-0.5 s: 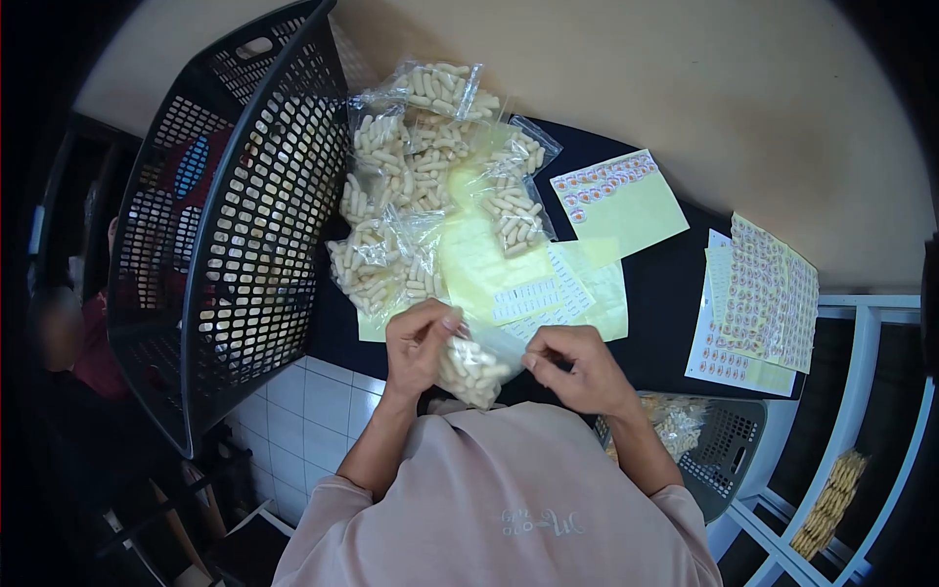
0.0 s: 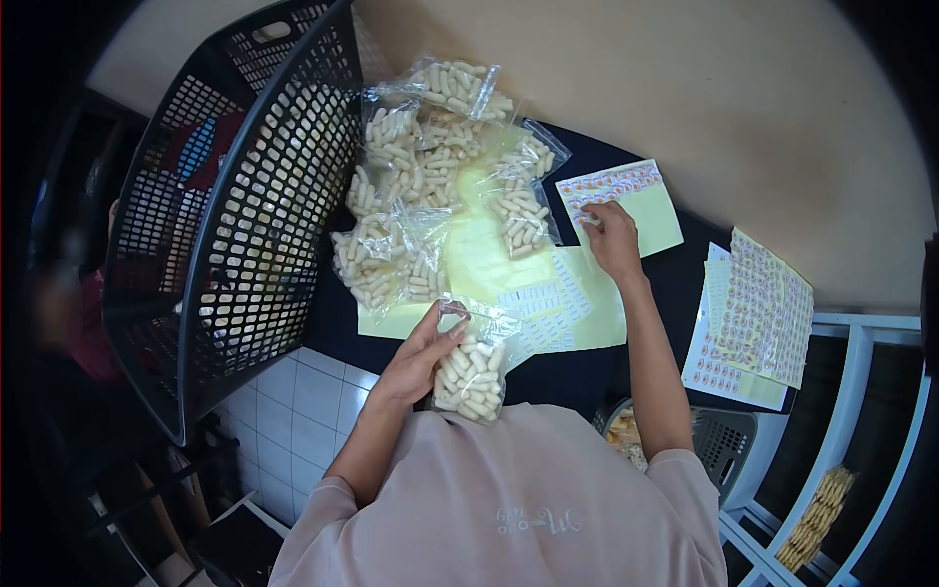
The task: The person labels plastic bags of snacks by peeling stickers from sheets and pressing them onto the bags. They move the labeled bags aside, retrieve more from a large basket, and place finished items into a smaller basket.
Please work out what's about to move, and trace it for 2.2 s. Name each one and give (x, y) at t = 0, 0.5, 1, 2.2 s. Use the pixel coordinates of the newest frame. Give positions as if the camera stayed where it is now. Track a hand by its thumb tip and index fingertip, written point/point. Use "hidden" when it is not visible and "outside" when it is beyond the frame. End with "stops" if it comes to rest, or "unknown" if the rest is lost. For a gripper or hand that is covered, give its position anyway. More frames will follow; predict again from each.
clear bag of pale snack sticks: (472, 367) (460, 292) (459, 297) (421, 344)
small round sticker: (587, 219) (563, 234) (466, 309) (416, 352)
left hand: (452, 324)/(462, 310) (439, 272)/(440, 253) (451, 267)/(450, 243) (407, 324)/(404, 304)
right hand: (587, 224)/(585, 210) (573, 233)/(579, 227) (489, 295)/(493, 270) (474, 351)/(475, 314)

